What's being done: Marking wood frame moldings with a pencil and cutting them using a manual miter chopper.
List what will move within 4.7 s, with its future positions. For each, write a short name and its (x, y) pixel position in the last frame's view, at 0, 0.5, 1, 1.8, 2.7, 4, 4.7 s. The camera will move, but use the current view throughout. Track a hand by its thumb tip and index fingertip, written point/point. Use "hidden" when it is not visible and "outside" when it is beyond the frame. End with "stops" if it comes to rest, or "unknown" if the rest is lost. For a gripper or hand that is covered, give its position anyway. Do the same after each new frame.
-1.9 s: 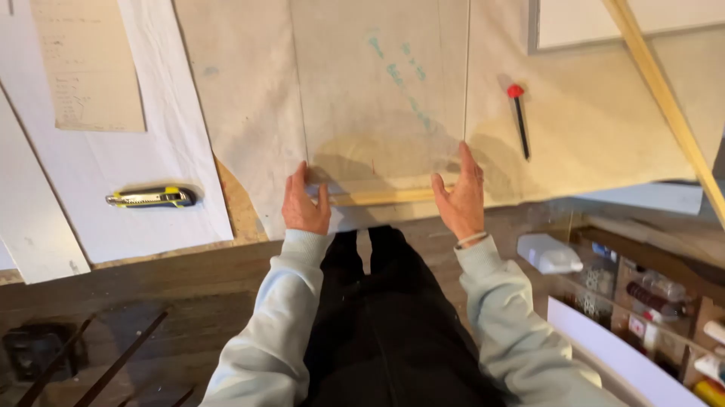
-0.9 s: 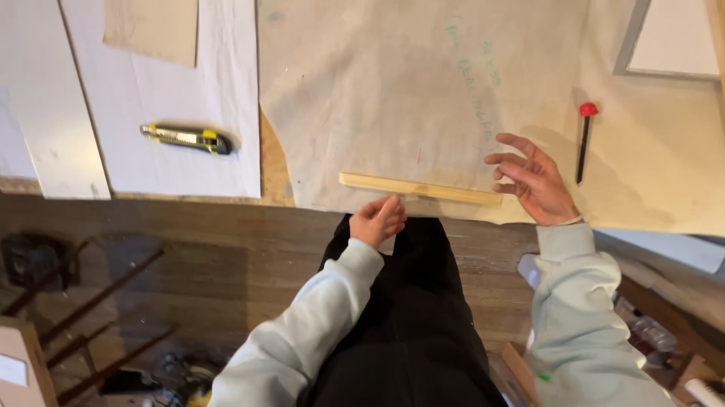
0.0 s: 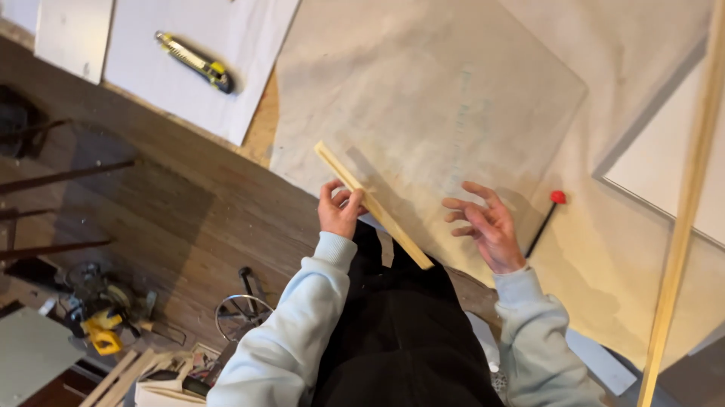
clear glass pane with green writing: (459, 122) (447, 124) (444, 119) (452, 117) (465, 121) (462, 137) (464, 134)
short mitered wood molding: (374, 206) (350, 189) (352, 186) (353, 181) stops
left hand: (358, 191)/(346, 183) (343, 176)/(352, 167) (354, 178)/(357, 170) (356, 177)/(361, 170) (359, 178)/(361, 170) (361, 188)/(355, 180) (361, 187)/(356, 177)
right hand: (471, 211)/(466, 185) (464, 224)/(464, 199) (465, 230)/(465, 207) (463, 231)/(465, 210) (482, 243)/(480, 225) (457, 230)/(460, 242) (461, 232)/(461, 240)

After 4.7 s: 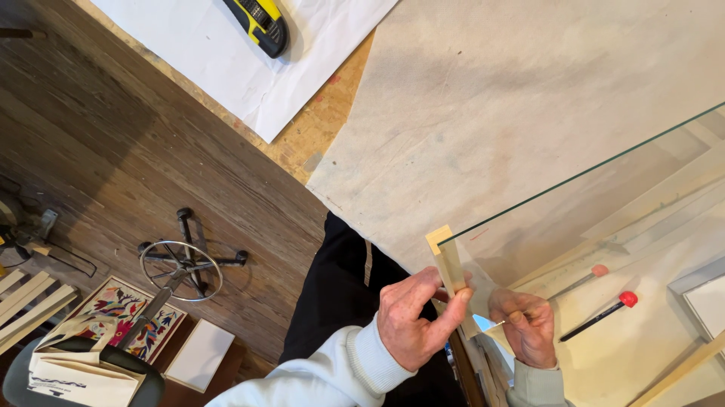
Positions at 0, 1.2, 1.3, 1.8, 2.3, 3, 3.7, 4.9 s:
clear glass pane with green writing: (595, 237) (581, 206) (560, 202) (553, 208) (580, 227) (581, 232) (525, 191) hidden
short mitered wood molding: (453, 280) (446, 262) (437, 254) (442, 258) (443, 284) (450, 292) (368, 261) outside
left hand: (467, 293)/(462, 277) (455, 271)/(453, 251) (445, 260)/(445, 243) (444, 246)/(444, 228) (442, 246)/(446, 230) (446, 247)/(445, 229) (360, 248)/(359, 228) outside
right hand: (519, 318)/(507, 315) (514, 313)/(506, 303) (511, 314)/(516, 294) (522, 327)/(524, 300) (580, 364)/(564, 322) (596, 375)/(584, 326) (505, 295)/(507, 275) unknown

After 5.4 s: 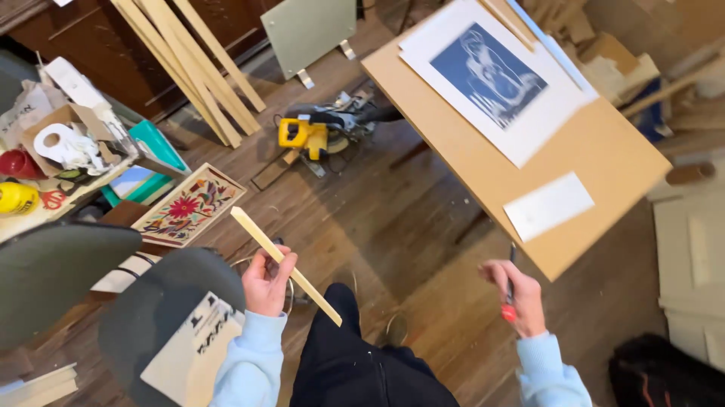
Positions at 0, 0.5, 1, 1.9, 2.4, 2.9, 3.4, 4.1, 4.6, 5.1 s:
short mitered wood molding: (287, 266) (246, 76) outside outside outside outside outside outside outside outside
black pencil with red topper: (511, 283) (475, 94) (482, 38) (494, 1) (482, 9) outside outside outside outside outside
longer wood molding: (506, 23) (506, 23) (506, 23) (506, 23) (495, 30) outside outside outside outside outside
left hand: (293, 256)/(285, 250) (255, 76)/(251, 69) outside outside outside outside outside outside outside outside
right hand: (496, 273)/(488, 266) (453, 97)/(460, 88) (473, 46)/(480, 46) (480, 7)/(489, 2) (480, 13)/(482, 7) outside outside outside outside outside

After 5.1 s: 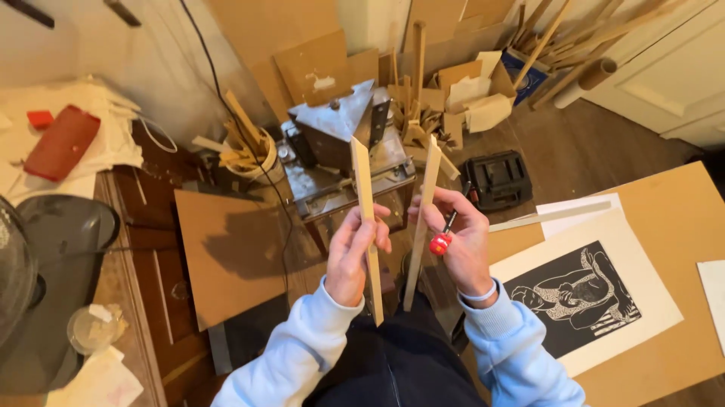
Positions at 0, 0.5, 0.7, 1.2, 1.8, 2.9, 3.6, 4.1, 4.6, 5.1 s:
short mitered wood molding: (368, 231) (416, 217) (431, 211) (419, 199) (516, 185) (458, 212) (451, 192) (445, 182) (450, 189) (452, 189)
black pencil with red topper: (452, 219) (469, 191) (475, 192) (492, 234) (518, 247) (508, 213) (488, 215) (492, 236) (491, 238) (492, 243)
longer wood molding: (421, 224) (450, 187) (455, 195) (423, 184) (423, 200) (444, 205) (437, 192) (432, 184) (434, 190) (437, 191)
left hand: (369, 220)/(383, 211) (430, 215)/(426, 174) (448, 212)/(446, 172) (436, 192)/(430, 162) (410, 180)/(430, 163) (444, 182)/(460, 176) (436, 192)/(445, 188) (434, 190)/(441, 179) (439, 197)/(446, 190) (440, 201)/(448, 192)
right hand: (426, 206)/(423, 191) (453, 172)/(448, 155) (460, 173)/(457, 151) (458, 221)/(465, 210) (489, 237)/(497, 209) (478, 212)/(473, 195) (449, 201)/(465, 176) (447, 223)/(466, 202) (449, 226)/(468, 204) (448, 231)/(470, 209)

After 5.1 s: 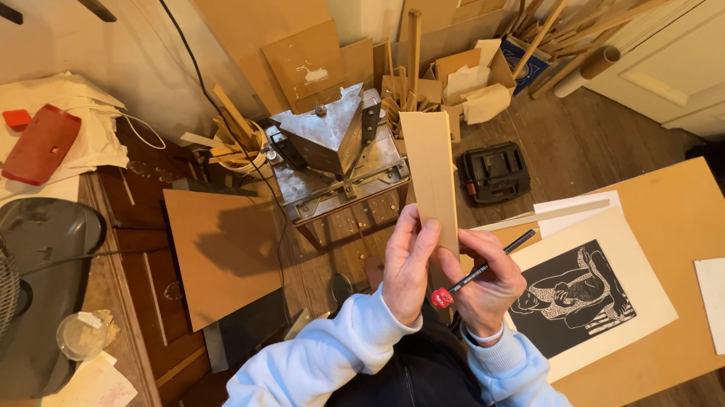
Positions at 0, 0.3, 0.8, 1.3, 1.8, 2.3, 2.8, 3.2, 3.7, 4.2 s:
short mitered wood molding: (444, 210) (444, 210) (438, 209) (430, 210) (410, 211) (416, 279) (427, 287) (419, 278) (413, 265) (422, 269)
black pencil with red topper: (485, 267) (484, 267) (480, 265) (480, 265) (494, 277) (485, 291) (491, 302) (487, 284) (493, 271) (508, 275)
longer wood molding: (427, 214) (428, 214) (422, 213) (418, 213) (400, 211) (400, 263) (412, 268) (403, 259) (407, 229) (418, 235)
left hand: (431, 224)/(440, 213) (430, 225)/(440, 212) (426, 221)/(436, 212) (449, 232)/(438, 213) (437, 238)/(426, 223) (460, 271)/(444, 253) (465, 296)/(450, 252) (462, 288)/(456, 258) (431, 323)/(438, 301) (429, 327)/(443, 289)
right hand: (440, 252)/(462, 230) (439, 251)/(462, 230) (434, 249)/(455, 228) (431, 252)/(453, 235) (448, 258)/(464, 236) (401, 266)/(430, 249) (406, 283)/(440, 263) (399, 277)/(433, 246) (405, 281)/(428, 224) (413, 292)/(436, 239)

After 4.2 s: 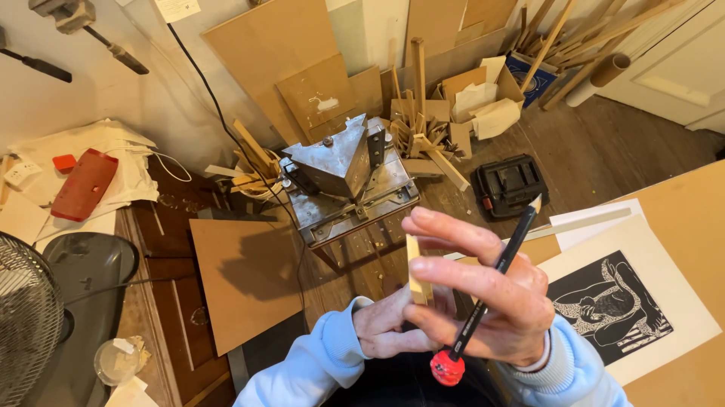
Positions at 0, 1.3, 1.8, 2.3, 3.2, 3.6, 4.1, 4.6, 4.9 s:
short mitered wood molding: (420, 285) (419, 286) (414, 286) (415, 289) (258, 224) (238, 226) (252, 218) (246, 225) (241, 224)
black pencil with red topper: (492, 288) (486, 293) (481, 295) (484, 299) (504, 355) (484, 347) (467, 291) (459, 293) (467, 291)
longer wood molding: (415, 253) (414, 257) (408, 256) (408, 259) (304, 231) (283, 225) (295, 218) (287, 221) (286, 225)
left hand: (434, 343)/(448, 305) (437, 342)/(449, 306) (437, 345)/(453, 310) (434, 351)/(450, 311) (235, 209)/(254, 202) (217, 220)/(236, 212) (229, 210)/(248, 204) (221, 219)/(242, 211) (216, 219)/(237, 210)
right hand: (406, 307)/(421, 257) (408, 299)/(423, 253) (399, 300)/(416, 257) (399, 311)/(422, 260) (491, 327)/(480, 298) (448, 309)/(449, 294) (410, 278)/(437, 276) (400, 276)/(439, 279) (410, 292)/(442, 274)

